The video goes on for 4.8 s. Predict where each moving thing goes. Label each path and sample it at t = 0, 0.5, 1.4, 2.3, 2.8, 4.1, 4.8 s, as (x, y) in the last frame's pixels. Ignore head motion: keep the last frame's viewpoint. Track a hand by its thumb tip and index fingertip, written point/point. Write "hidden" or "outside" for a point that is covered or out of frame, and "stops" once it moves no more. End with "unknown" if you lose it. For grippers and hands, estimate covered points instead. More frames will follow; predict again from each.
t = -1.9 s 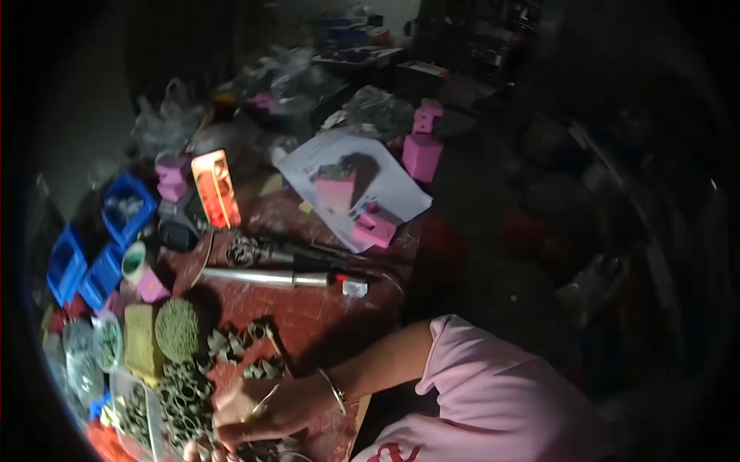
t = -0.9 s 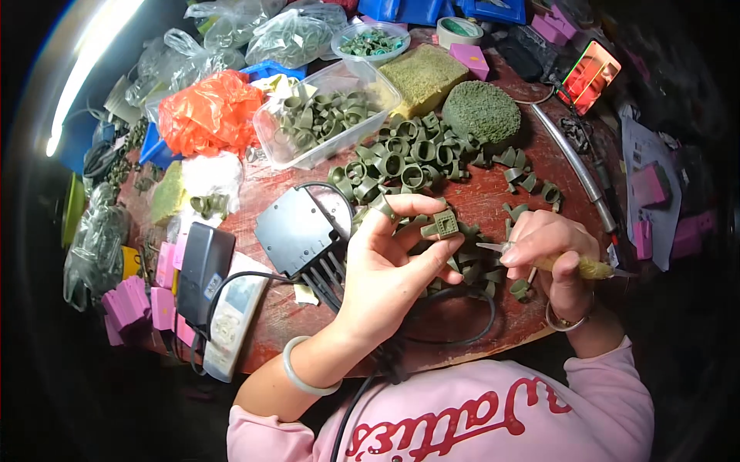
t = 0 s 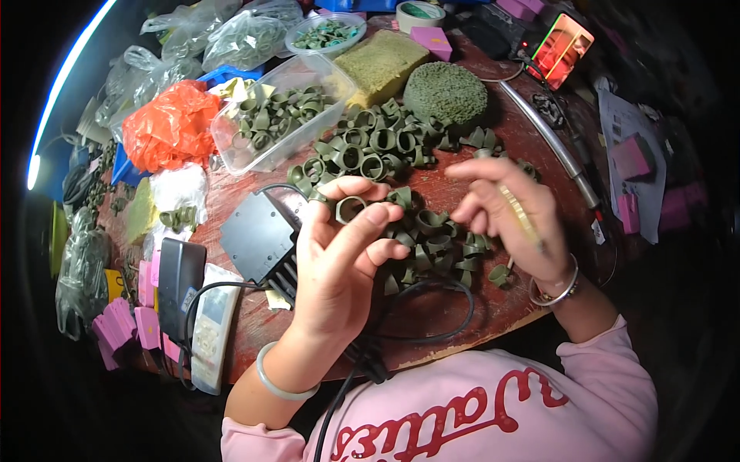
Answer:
yellow-handled carving tool: (521, 216) (506, 233) (529, 203) (534, 194) (552, 250) (549, 216) (568, 247)
green wax ring: (351, 210) (441, 222) (434, 234) (428, 228) (426, 227) (430, 247) (439, 231)
left hand: (374, 210)/(363, 185) (436, 249)/(420, 197) (424, 245)/(439, 213) (408, 233)/(428, 196) (406, 230)/(430, 192) (429, 259)/(430, 216) (434, 249)/(440, 202)
right hand: (477, 190)/(458, 174) (461, 233)/(470, 220) (499, 225)/(492, 213) (511, 216)/(498, 190) (488, 252)/(505, 229) (497, 210)/(477, 189) (575, 277)/(499, 206)

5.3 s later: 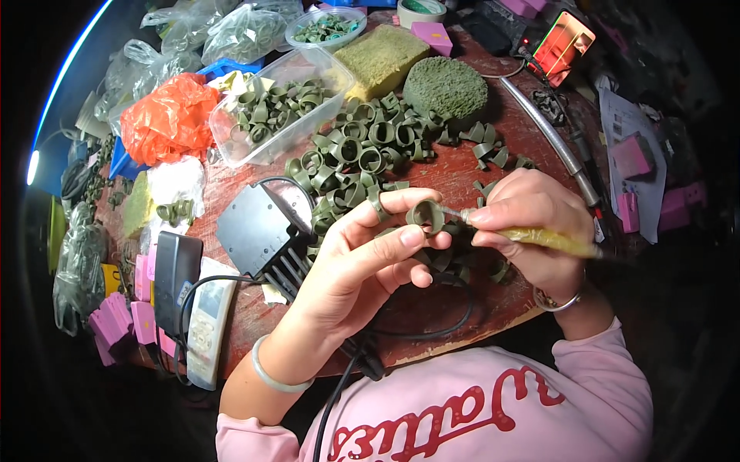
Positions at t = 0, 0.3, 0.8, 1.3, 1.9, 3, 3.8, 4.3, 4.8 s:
yellow-handled carving tool: (536, 237) (547, 240) (549, 248) (547, 261) (541, 230) (490, 247) (537, 234) (540, 239) (538, 260)
green wax ring: (425, 218) (428, 219) (424, 230) (445, 232) (422, 216) (430, 221) (419, 214) (423, 221) (419, 226)
green wax ring: hidden hidden hidden (397, 247) (386, 234) (390, 239) hidden hidden hidden
left hand: (415, 231)/(429, 192) (413, 228)/(431, 192) (397, 236)/(436, 207) (436, 251)/(442, 212) (416, 245)/(416, 187) (423, 251)/(420, 198) (397, 222)/(418, 184) (395, 223)/(429, 197) (387, 211)/(434, 203)
right hand: (475, 245)/(479, 220) (478, 248)/(486, 227) (483, 267)/(492, 246) (475, 284)/(471, 250) (505, 245)/(492, 227) (457, 248)/(444, 222) (497, 265)/(481, 214) (482, 250)/(476, 223) (471, 269)/(469, 241)

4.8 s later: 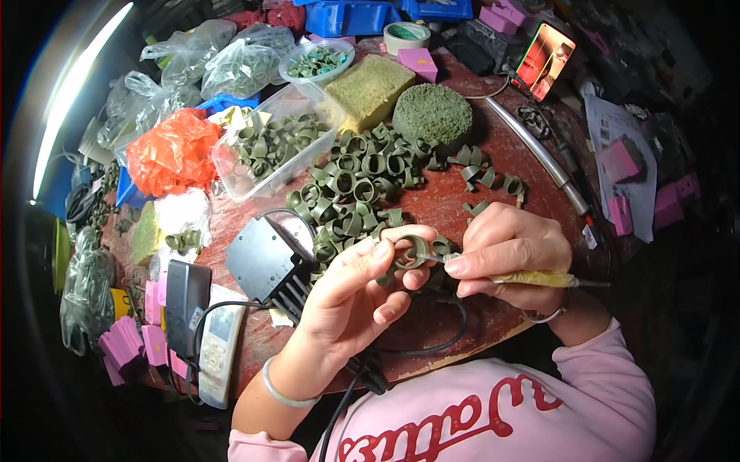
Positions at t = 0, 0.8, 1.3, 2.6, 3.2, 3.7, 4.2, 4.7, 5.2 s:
yellow-handled carving tool: (520, 276) (493, 244) (495, 249) (481, 242) (532, 252) (508, 266) (488, 255) (482, 260) (508, 255)
green wax ring: (410, 252) (420, 257) (424, 261) (442, 232) hidden hidden hidden hidden hidden
green wax ring: hidden hidden hidden hidden (396, 241) (403, 248) (418, 243) (419, 249) (395, 239)
green wax ring: hidden (389, 268) (394, 267) hidden (381, 266) (386, 273) (382, 263) (384, 261) (372, 258)
left hand: (380, 240)/(424, 230) (419, 271)/(419, 234) (428, 280)/(420, 231) (360, 221)/(369, 265) (367, 226)/(404, 227) (374, 230)/(414, 233) (423, 264)/(414, 226) (426, 268)/(415, 228) (412, 259)/(394, 216)
right hand: (458, 288)/(455, 263) (445, 257)/(450, 230) (452, 252)/(442, 242) (445, 243)/(458, 224) (534, 278)/(462, 198) (455, 275)/(457, 247) (437, 265)/(434, 247) (436, 271)/(436, 248) (491, 256)/(467, 234)

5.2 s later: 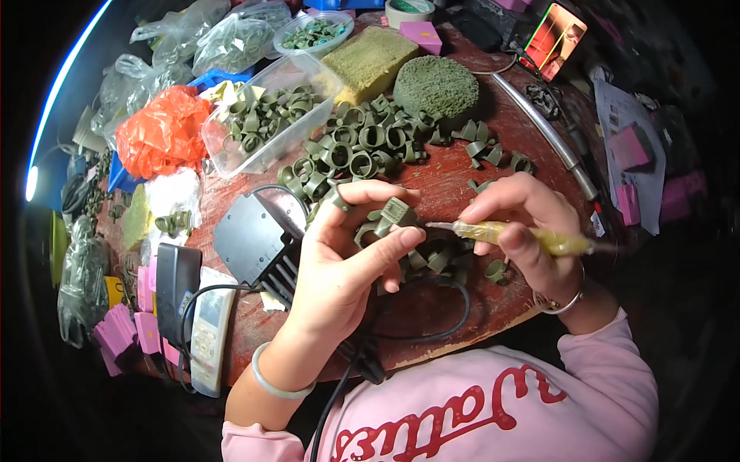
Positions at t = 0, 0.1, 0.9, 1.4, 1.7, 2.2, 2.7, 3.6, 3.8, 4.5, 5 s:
yellow-handled carving tool: (520, 237) (524, 234) (520, 262) (532, 263) (538, 244) (533, 243) (531, 241) (531, 243) (538, 238) (535, 243) (531, 248)
green wax ring: (394, 215) (392, 214) (413, 213) (422, 216) (422, 226) (422, 229) stops
green wax ring: (369, 236) (370, 231) (382, 233) (381, 239) stops
left hand: (413, 237)/(394, 190) (417, 231)/(395, 185) (422, 247)/(410, 187) (426, 250)/(410, 199) (422, 247)/(412, 207) (421, 252)/(411, 213) (422, 253)/(406, 216) (423, 254)/(408, 219) (423, 254)/(407, 217) (421, 258)/(408, 221) (422, 258)/(409, 226)
right hand: (503, 236)/(475, 211) (499, 227)/(471, 212) (472, 288)/(472, 238) (466, 276)/(473, 242) (481, 263)/(479, 236) (476, 264)/(473, 239) (476, 263)/(472, 243) (473, 273)/(470, 249) (482, 272)/(480, 245) (477, 268)/(475, 243) (470, 279)/(472, 252)

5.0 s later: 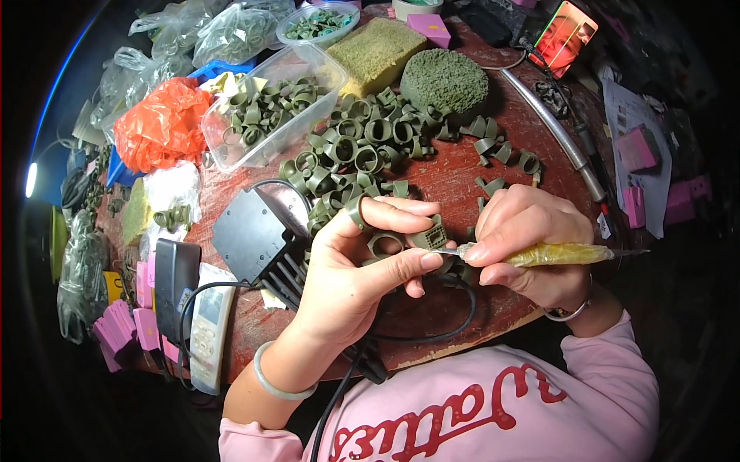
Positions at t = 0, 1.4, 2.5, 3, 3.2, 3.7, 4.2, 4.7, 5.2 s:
yellow-handled carving tool: (541, 254) (544, 247) (546, 244) (542, 248) (553, 235) (548, 247) (540, 254) (548, 252) (544, 259)
left hand: (428, 261)/(415, 227) (428, 261)/(413, 225) (429, 261)/(413, 224) (433, 263)/(419, 223) (435, 257)/(421, 214) (430, 264)/(422, 219) (431, 264)/(424, 220) (432, 258)/(423, 213) (432, 259)/(419, 216)
right hand: (478, 284)/(480, 257) (485, 275)/(486, 251) (484, 272)/(487, 246) (484, 276)/(482, 253) (500, 256)/(500, 234) (487, 271)/(489, 245) (479, 276)/(477, 256) (490, 270)/(487, 246) (482, 272)/(477, 250)

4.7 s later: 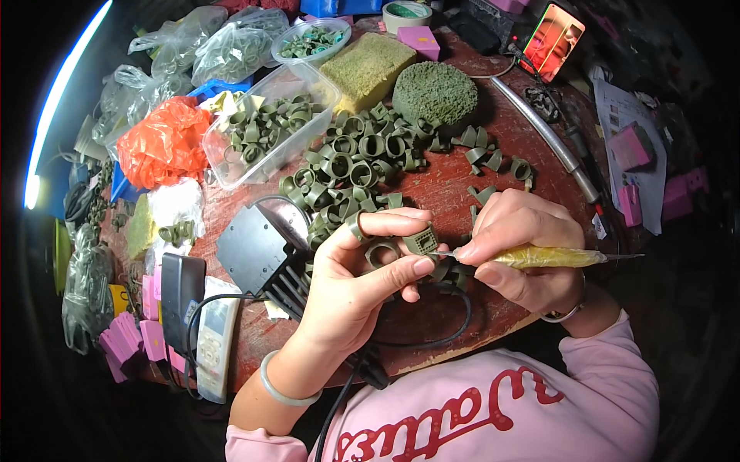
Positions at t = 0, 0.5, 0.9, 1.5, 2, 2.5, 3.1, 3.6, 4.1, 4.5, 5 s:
yellow-handled carving tool: (534, 256) (531, 263) (532, 261) (531, 263) (527, 267) (523, 270) (546, 209) (498, 245) (487, 251) (500, 240) (483, 204)
green wax ring: (421, 241) (420, 245) (420, 243) (419, 243) (417, 241) (415, 240) (390, 244) (429, 231) (424, 237) (408, 225) (420, 175)
green wax ring: (383, 254) (381, 254) (382, 254) (381, 255) (380, 253) (379, 252) (367, 279) (388, 260) (385, 259) (372, 290) hidden
left hand: (425, 266)/(415, 224) (425, 267)/(412, 227) (425, 269)/(414, 224) (425, 266)/(414, 221) (422, 266)/(413, 218) (424, 258)/(408, 212) (371, 207)/(401, 231) (425, 265)/(421, 202) (423, 264)/(420, 213) (401, 240)/(405, 207) (367, 204)/(385, 194)
right hand: (478, 275)/(475, 253) (472, 278)/(466, 258) (474, 275)/(468, 254) (473, 284)/(470, 255) (469, 285)/(465, 256) (465, 289)/(460, 256) (495, 203)/(486, 187) (457, 239)/(463, 219) (450, 251)/(453, 232) (451, 249)/(468, 228) (436, 198)/(437, 174)

